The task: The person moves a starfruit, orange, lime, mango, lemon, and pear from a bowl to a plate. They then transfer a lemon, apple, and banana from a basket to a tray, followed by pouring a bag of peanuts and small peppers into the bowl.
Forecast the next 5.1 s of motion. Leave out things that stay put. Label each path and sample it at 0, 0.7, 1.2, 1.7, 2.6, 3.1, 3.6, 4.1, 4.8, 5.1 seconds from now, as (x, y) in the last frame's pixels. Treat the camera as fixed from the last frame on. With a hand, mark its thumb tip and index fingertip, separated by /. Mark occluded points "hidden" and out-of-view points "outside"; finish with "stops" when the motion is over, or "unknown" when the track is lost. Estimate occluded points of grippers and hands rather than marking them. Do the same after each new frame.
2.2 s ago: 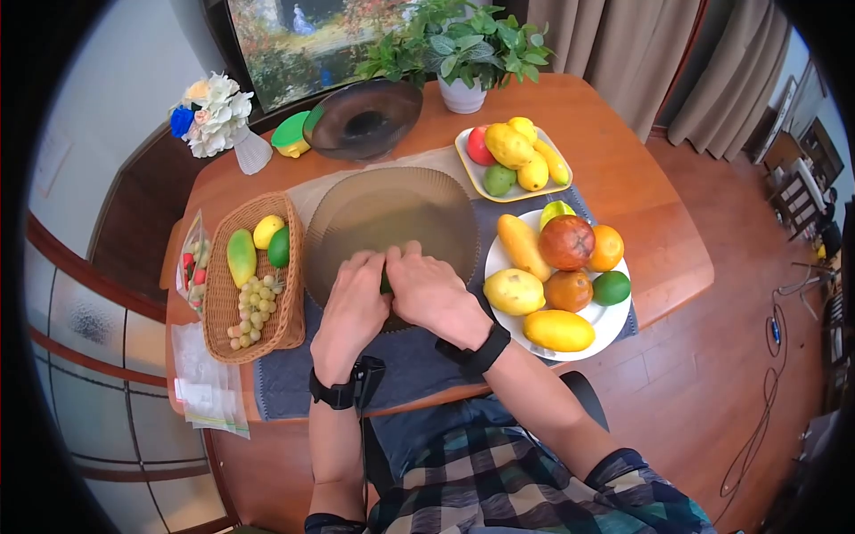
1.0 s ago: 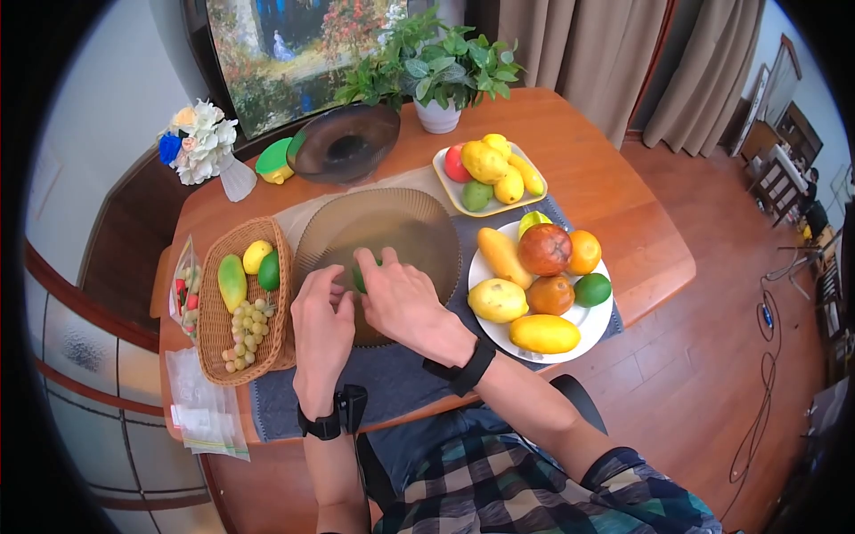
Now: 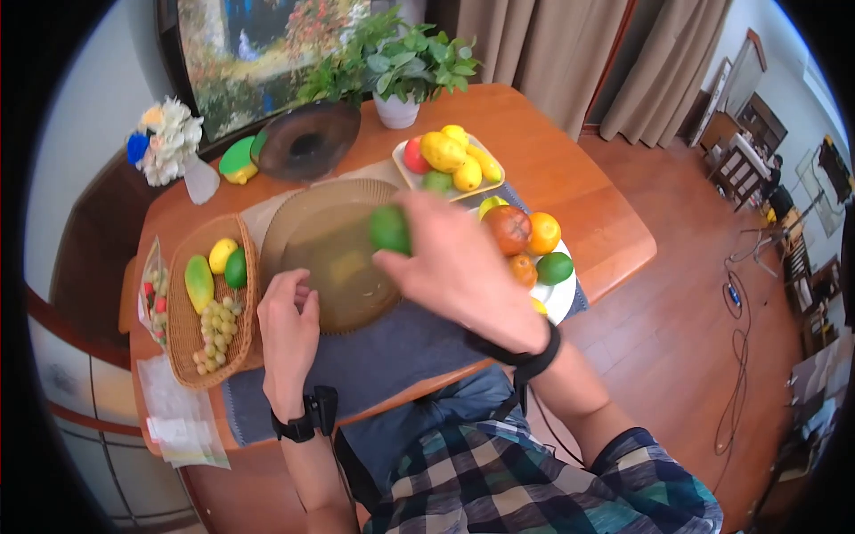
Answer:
dark green lime: (393, 231) (489, 251) stops
bunch of green grapes: (216, 332) (216, 332) (216, 332) (216, 332) hidden hidden (206, 320) (196, 268) (327, 261) (318, 278)
left hand: (309, 296)/(304, 276) (311, 294)/(307, 275) (313, 294)/(308, 276) (308, 292)/(304, 274) (232, 314)/(240, 309) (234, 312)/(242, 306) (182, 298)/(184, 290) (154, 236)/(158, 222) (298, 239)/(301, 229) (283, 262)/(284, 251)
right hand: (391, 254)/(407, 212) (479, 268)/(490, 228) (475, 272)/(486, 228) (472, 262)/(481, 218) (328, 296)/(320, 282) (332, 299)/(325, 287) (332, 296)/(331, 290) (336, 284)/(326, 268) (360, 264)/(347, 232) (356, 268)/(342, 240)

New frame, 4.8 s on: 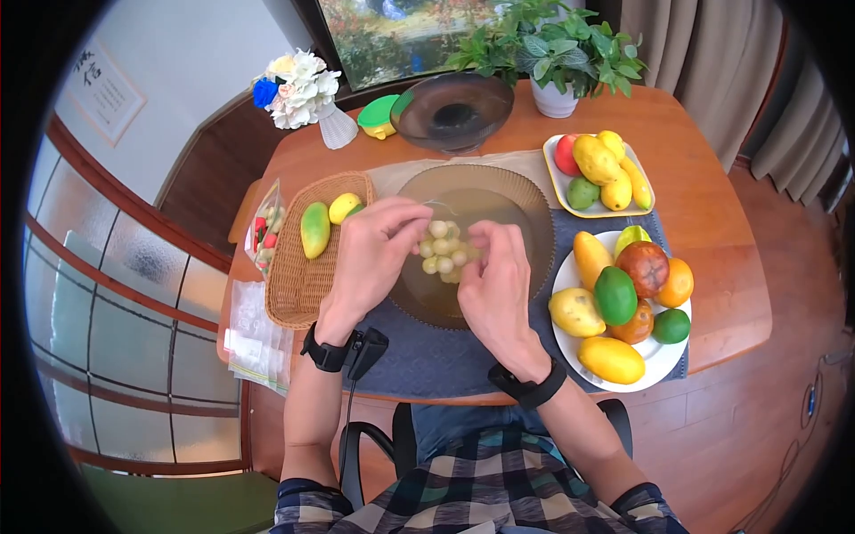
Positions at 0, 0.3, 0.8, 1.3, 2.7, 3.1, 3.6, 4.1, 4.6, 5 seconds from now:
bunch of green grapes: (448, 251) (434, 262) stops
dark green lime: (357, 212) (357, 212) (357, 212) (348, 228) (418, 200) (478, 244) (479, 268) (488, 251) (500, 227) (500, 227)
green and yellow mango: (315, 230) (315, 230) (315, 230) (315, 230) (304, 240) (386, 233) (449, 245) (469, 210) stops
yellow lemon: (345, 208) (345, 208) (345, 208) (345, 208) (345, 208) (345, 208) (345, 208) (350, 216) (351, 229) (335, 203)
left hand: (421, 225)/(427, 215) (402, 238)/(406, 228) (340, 265)/(343, 253) (353, 295)/(356, 288) (310, 265)/(313, 239) (378, 268)/(388, 240) (437, 271)/(457, 241) (343, 236)/(349, 214) (347, 244)/(357, 211) (340, 224)/(334, 190)
right hand: (480, 264)/(475, 230) (475, 267)/(467, 235) (465, 268)/(456, 242) (352, 231)/(341, 219) (431, 210)/(429, 190) (494, 255)/(486, 227) (498, 273)/(486, 237) (479, 293)/(465, 271) (477, 296)/(466, 275) (476, 295)/(468, 279)

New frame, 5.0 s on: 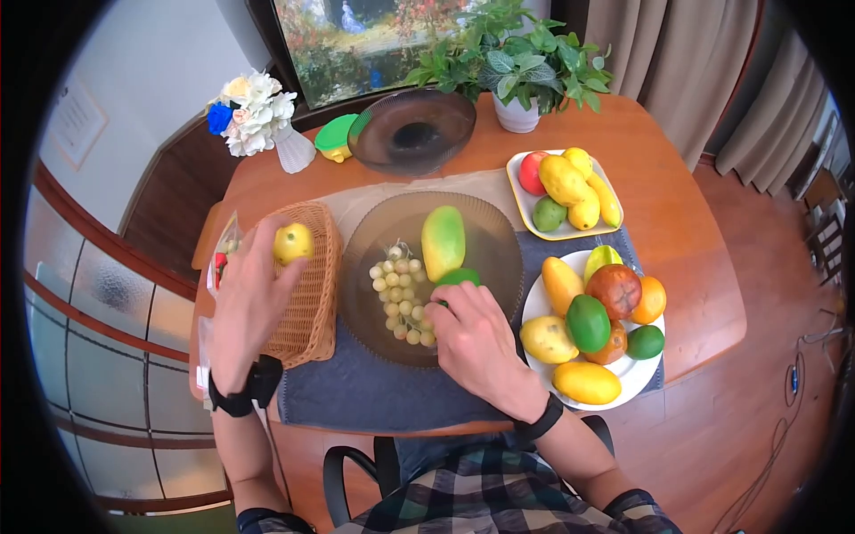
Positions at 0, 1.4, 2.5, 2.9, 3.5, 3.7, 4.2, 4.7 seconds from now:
yellow lemon: (293, 243) (431, 296) (429, 293) (431, 297) (430, 295) (430, 289) (414, 290) (284, 306)
left hand: (299, 267)/(290, 231) (300, 376)/(295, 365) (425, 315)/(423, 280) (417, 311)/(423, 281) (431, 318)/(425, 275) (427, 312)/(424, 271) (415, 311)/(398, 273) (295, 325)/(269, 298)
right hand: (444, 332)/(436, 318) (440, 306)/(426, 293) (441, 310)/(437, 283) (442, 315)/(442, 287) (444, 313)/(441, 280) (443, 311)/(441, 278) (456, 303)/(437, 268) (421, 319)/(413, 306)

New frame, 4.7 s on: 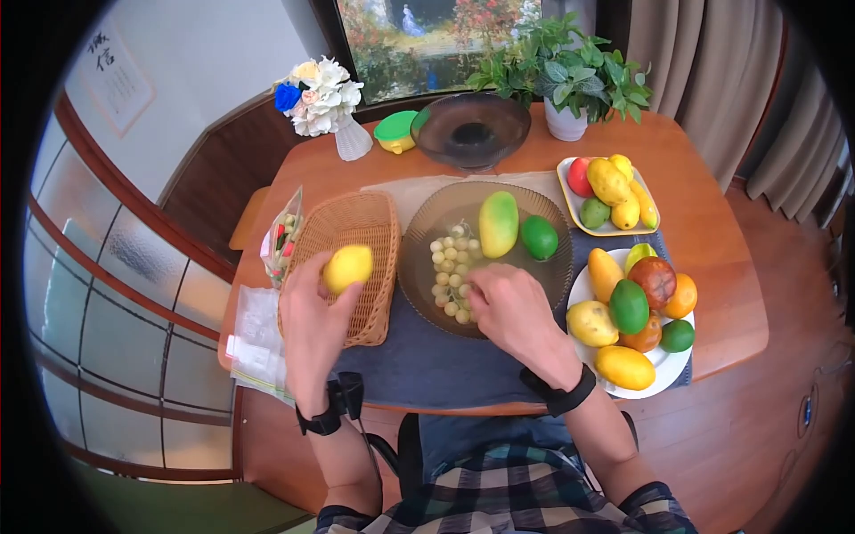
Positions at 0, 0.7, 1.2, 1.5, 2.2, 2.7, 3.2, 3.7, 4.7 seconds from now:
bunch of green grapes: (457, 272) (457, 272) (464, 259) (485, 270) (502, 275) (490, 278) (475, 275) (474, 275) (475, 240)
yellow lemon: (347, 268) (361, 306) stops
left hand: (358, 286)/(334, 258) (350, 322)/(341, 309) (424, 283)/(435, 268) (445, 274)/(453, 254) (448, 273)/(453, 262) (444, 272)/(448, 266) (439, 273)/(442, 264) (436, 275)/(436, 273) (435, 225)/(433, 220)
right hand: (480, 292)/(473, 280) (490, 308)/(484, 283) (485, 295)/(482, 277) (487, 298)/(485, 282) (488, 300)/(487, 282) (489, 298)/(491, 281) (494, 288)/(491, 261) (490, 300)/(490, 278) (510, 278)/(500, 267)

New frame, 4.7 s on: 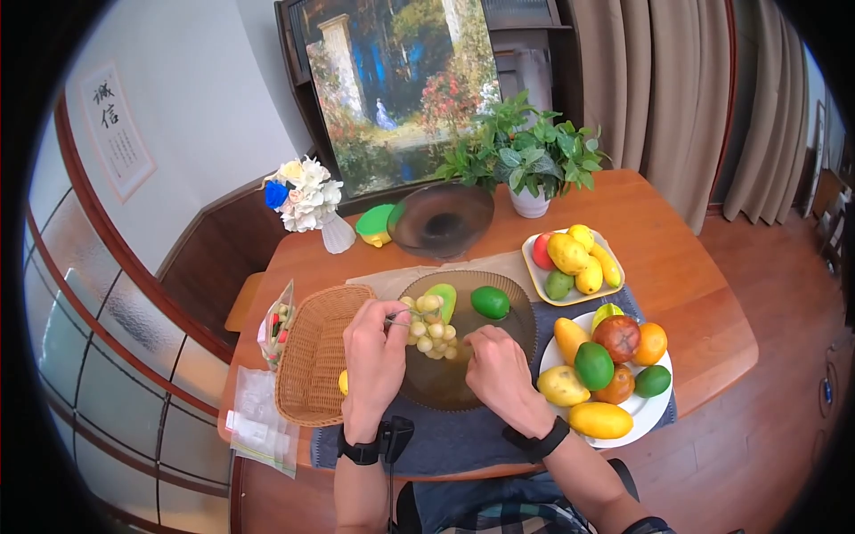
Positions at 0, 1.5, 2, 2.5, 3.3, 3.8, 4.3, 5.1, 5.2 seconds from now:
bunch of green grapes: (432, 328) (376, 307) (295, 335) (322, 372) (322, 383) stops
green and yellow mango: (440, 304) (440, 304) (440, 304) (440, 304) (429, 315) (447, 334) (451, 368) (441, 352) (435, 351)
left hand: (405, 316)/(403, 312) (329, 295)/(332, 289) (269, 328)/(273, 326) (293, 378)/(295, 381) (421, 349)/(439, 313) (433, 361)/(441, 332) (444, 381)/(451, 350) (450, 371)/(438, 327) (453, 364)/(432, 328)
right hand: (480, 355)/(470, 346) (480, 358)/(473, 354) (479, 356)/(470, 351) (475, 355)/(470, 354) (475, 364)/(472, 360) (475, 368)/(469, 356) (475, 377)/(464, 352) (474, 361)/(467, 315) (475, 362)/(465, 317)

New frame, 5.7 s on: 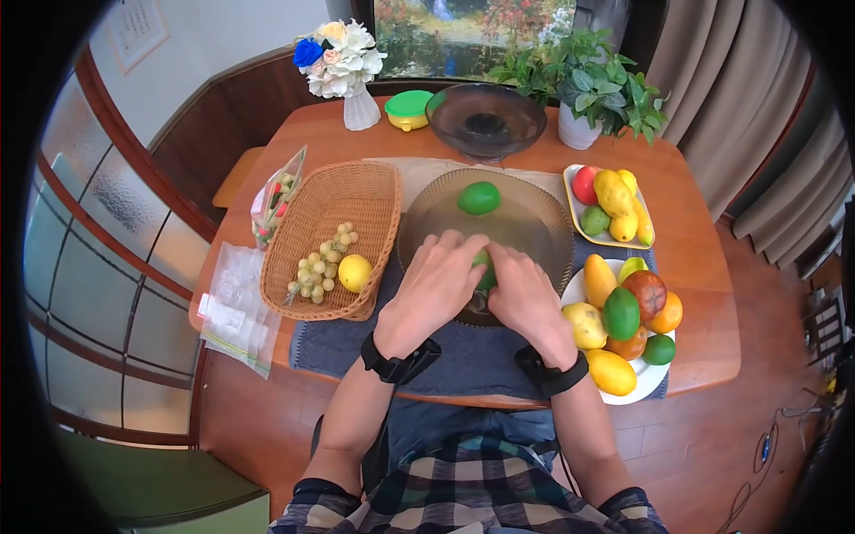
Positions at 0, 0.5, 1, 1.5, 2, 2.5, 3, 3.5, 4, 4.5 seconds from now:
dark green lime: (478, 199) (478, 199) (478, 199) (478, 199) (478, 199) (472, 234) (493, 276) (485, 286) (487, 272) (484, 267)
green and yellow mango: (480, 268) (473, 257) (413, 213) (363, 228) stops
left hand: (476, 275)/(479, 244) (466, 281)/(463, 237) (414, 242)/(389, 204) (368, 239)/(345, 231) (390, 223)/(395, 204) (453, 259)/(473, 224) (479, 293)/(485, 262) (469, 296)/(478, 268) (481, 291)/(486, 256) (476, 287)/(483, 249)
right hand: (500, 285)/(492, 252) (519, 265)/(512, 229) (520, 270)/(511, 250) (514, 275)/(505, 262) (510, 276)/(505, 270) (507, 281)/(502, 273) (500, 287)/(503, 258) (493, 297)/(496, 270) (506, 285)/(500, 239) (507, 285)/(498, 252)

